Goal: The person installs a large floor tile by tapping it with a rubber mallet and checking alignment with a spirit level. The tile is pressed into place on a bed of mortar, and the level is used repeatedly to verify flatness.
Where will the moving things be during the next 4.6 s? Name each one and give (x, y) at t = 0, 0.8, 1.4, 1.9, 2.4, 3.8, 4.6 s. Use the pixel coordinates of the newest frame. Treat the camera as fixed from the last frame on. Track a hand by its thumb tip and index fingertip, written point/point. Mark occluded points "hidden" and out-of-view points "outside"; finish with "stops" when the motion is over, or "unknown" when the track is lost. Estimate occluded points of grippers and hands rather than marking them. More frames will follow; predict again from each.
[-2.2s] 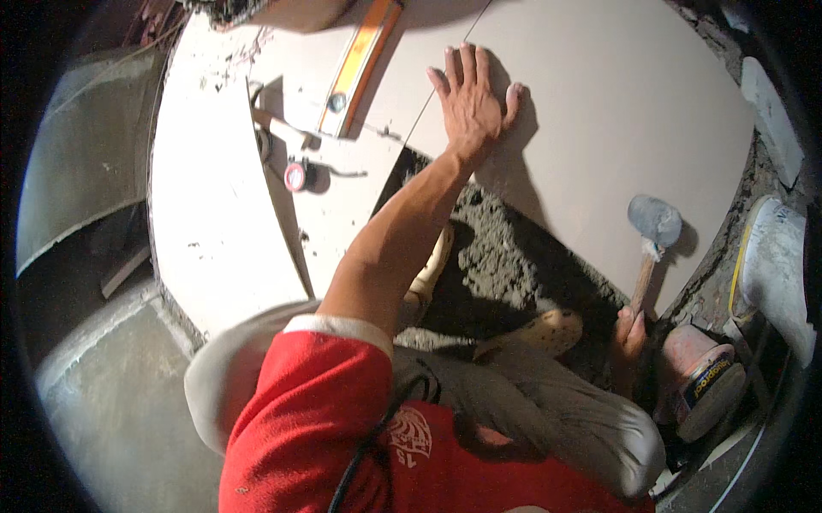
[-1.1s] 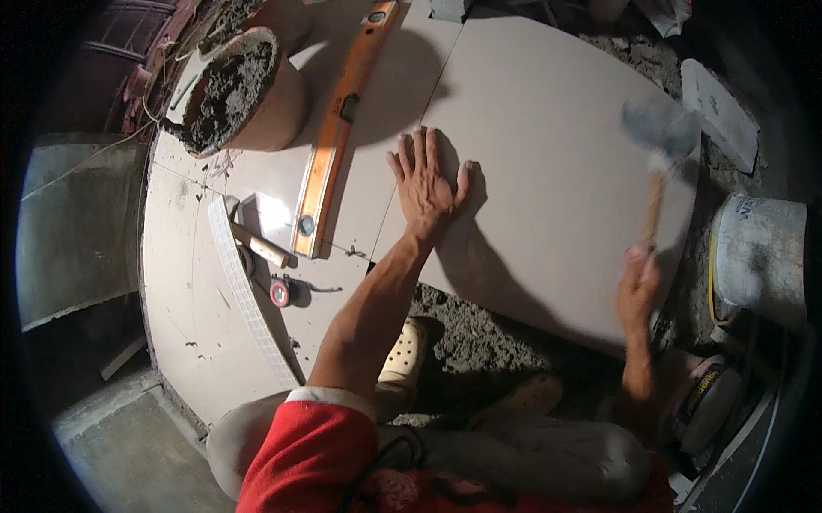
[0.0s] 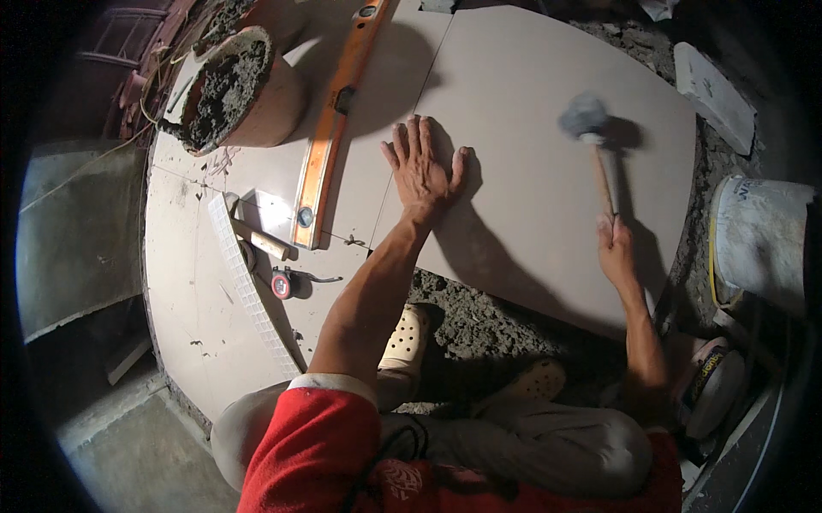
rubber mallet with wooden handle: (593, 150) (549, 209) (557, 222) stops
orange spirit level: (337, 103) (337, 103) (348, 91) (517, 138) (597, 93) (587, 71) (580, 71)
left hand: (462, 153)/(420, 120) (337, 149)/(320, 133) (363, 118)/(337, 134) (533, 242)/(519, 164) (392, 89)/(385, 75) (480, 188)/(455, 151) (477, 186)/(452, 150)
right hand: (610, 208)/(619, 209) (579, 272)/(595, 255) (582, 249)/(600, 223) (537, 198)/(553, 186) (631, 134)/(628, 100) (607, 89)/(597, 59) (683, 146)/(690, 113)

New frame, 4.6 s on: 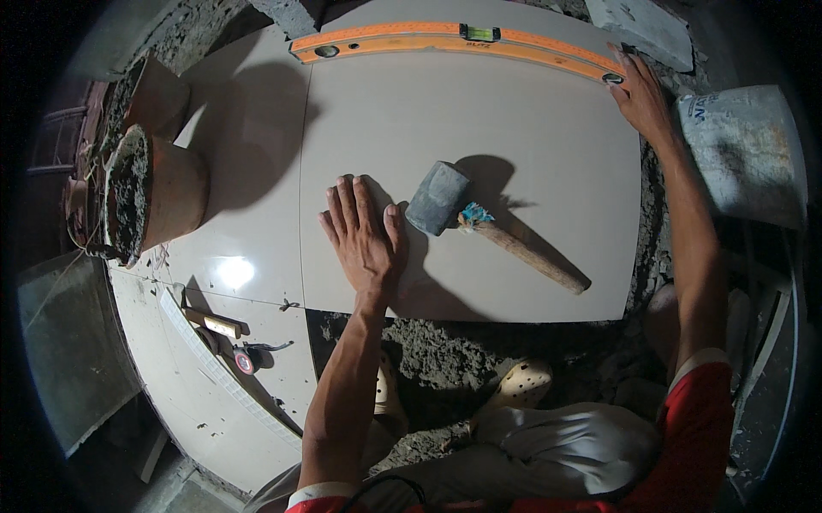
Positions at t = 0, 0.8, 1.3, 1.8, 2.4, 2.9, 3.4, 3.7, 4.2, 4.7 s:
orange spirit level: (478, 40) (420, 35) (356, 38) (376, 14) (358, 28) (351, 33) (403, 2) outside stops
left hand: (391, 209)/(354, 179) (397, 209)/(358, 178) (408, 201)/(364, 172) (408, 197)/(366, 170) (404, 209)/(368, 180) (337, 240)/(298, 223) (336, 231)/(290, 223) (332, 232)/(290, 222) (330, 233)/(288, 223) (324, 229)/(287, 221)
right hand: (616, 83)/(614, 44) (495, 36)/(494, 16) (420, 40)/(415, 10) (459, 33)/(459, 9) (451, 42)/(443, 8) (490, 38)/outside (530, 38)/(529, 12) (536, 38)/(539, 13) (526, 39)/(537, 14) (522, 40)/(532, 11)

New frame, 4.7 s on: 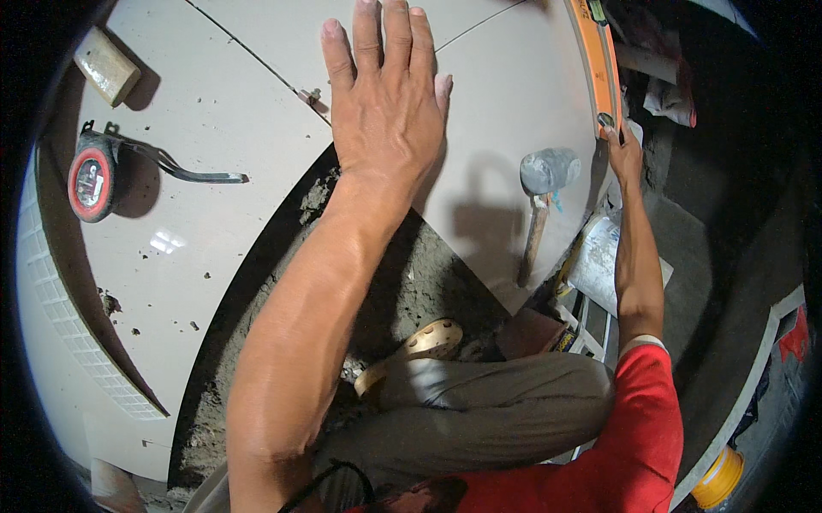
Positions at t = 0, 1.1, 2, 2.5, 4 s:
orange spirit level: (592, 23) outside outside (690, 91) (570, 28)
left hand: (452, 74)/(415, 11) (426, 73)/(395, 15) outside/(364, 8) (598, 263)/(512, 122) (470, 112)/(448, 52)
right hand: (606, 127)/(620, 121) (602, 129)/(607, 128) (372, 102)/(391, 65) (648, 86)/(719, 72) (571, 60)/(585, 56)

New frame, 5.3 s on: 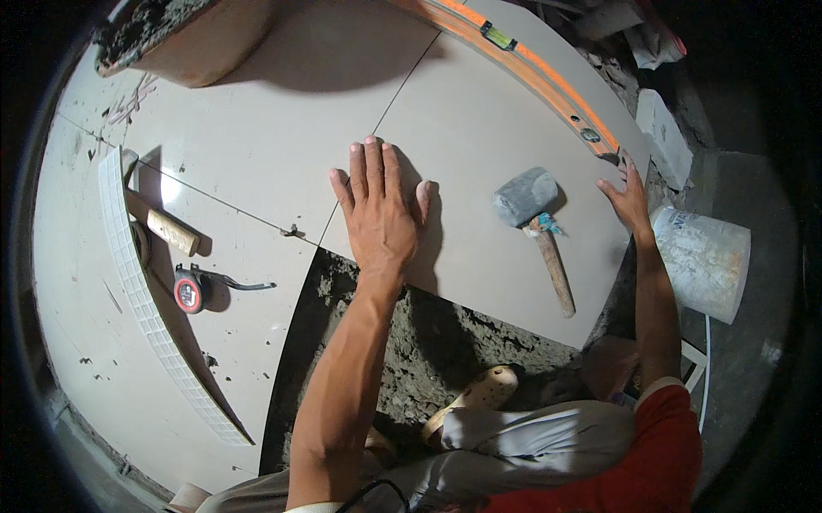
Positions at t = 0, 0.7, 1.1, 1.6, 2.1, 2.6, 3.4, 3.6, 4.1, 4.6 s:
orange spirit level: (496, 41) (486, 42) (485, 42) (471, 36) (493, 45) (523, 39) (564, 41) (552, 45) (491, 33) (377, 41)
left hand: (424, 183)/(384, 144) (419, 184)/(379, 147) (419, 185)/(377, 148) (411, 183)/(375, 144) (416, 181)/(382, 142) (432, 183)/(394, 145) (446, 188)/(411, 148) (443, 189)/(406, 148) (421, 183)/(391, 144) (407, 189)/(380, 160)
right hand: (601, 183)/(626, 151) (596, 182)/(621, 150) (595, 183)/(619, 150) (590, 178)/(617, 149) (593, 177)/(618, 149) (607, 178)/(627, 156) (619, 178)/(636, 158) (626, 162)/(645, 144) (561, 92)/(574, 74) (362, 61)/(385, 47)

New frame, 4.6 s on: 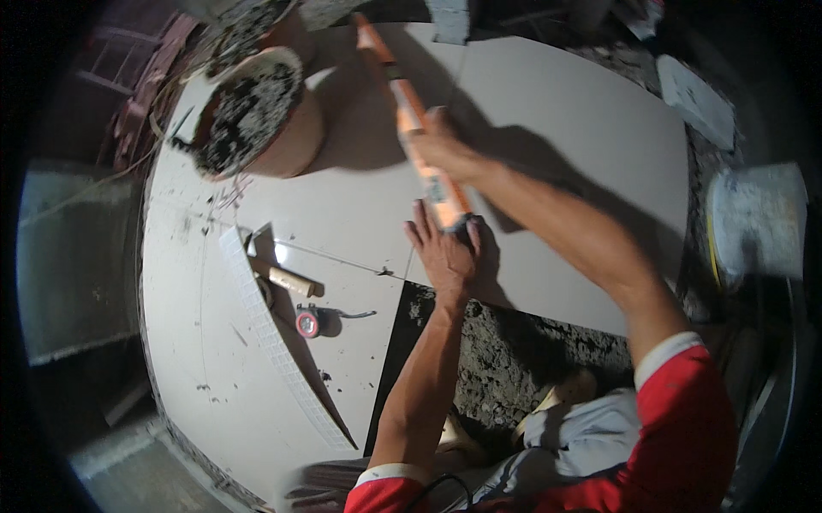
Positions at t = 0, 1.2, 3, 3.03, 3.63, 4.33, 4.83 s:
rubber mallet with wooden handle: hidden (565, 235) (753, 237) (727, 220) (687, 224) (719, 259) (722, 284)
orange spirit level: (410, 115) (351, 102) stops
left hand: (470, 225)/(444, 207) (474, 223)/(430, 190) (602, 249)/(598, 182) (602, 249)/(598, 182) (598, 248)/(598, 181) stops
right hand: (405, 134)/(421, 114) (590, 282)/(608, 260) (708, 251)/(707, 240) (692, 249)/(691, 241) (673, 281)/(673, 278) (680, 324)/(676, 323) (687, 334)/(683, 335)

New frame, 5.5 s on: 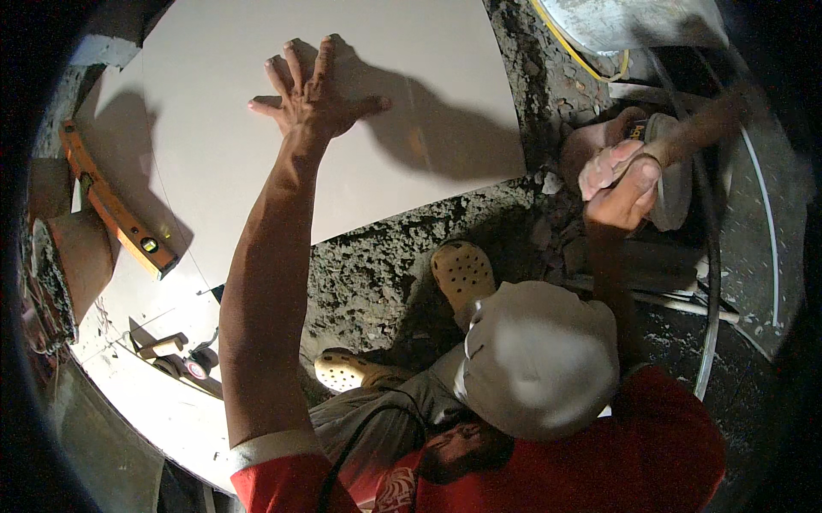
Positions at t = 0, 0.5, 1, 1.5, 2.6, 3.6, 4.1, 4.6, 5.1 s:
rubber mallet with wooden handle: (706, 126) (674, 40) outside outside outside (427, 59) (375, 23) (374, 32) (434, 13)
left hand: (376, 110)/(333, 44) (383, 111)/(333, 44) (383, 118)/(335, 48) (383, 118)/(336, 48) (370, 101)/(312, 50) (225, 157)/(181, 172) (223, 155)/(180, 171) (225, 155)/(180, 172) (220, 150)/(177, 171)
right hand: (596, 157)/(599, 153) (574, 94)/(551, 96) (551, 50)/(537, 59) (519, 30)/(515, 31) (498, 84)/(493, 92) (462, 122)/(471, 131) (423, 95)/(432, 85) (428, 96)/(436, 89) (476, 124)/(478, 121)

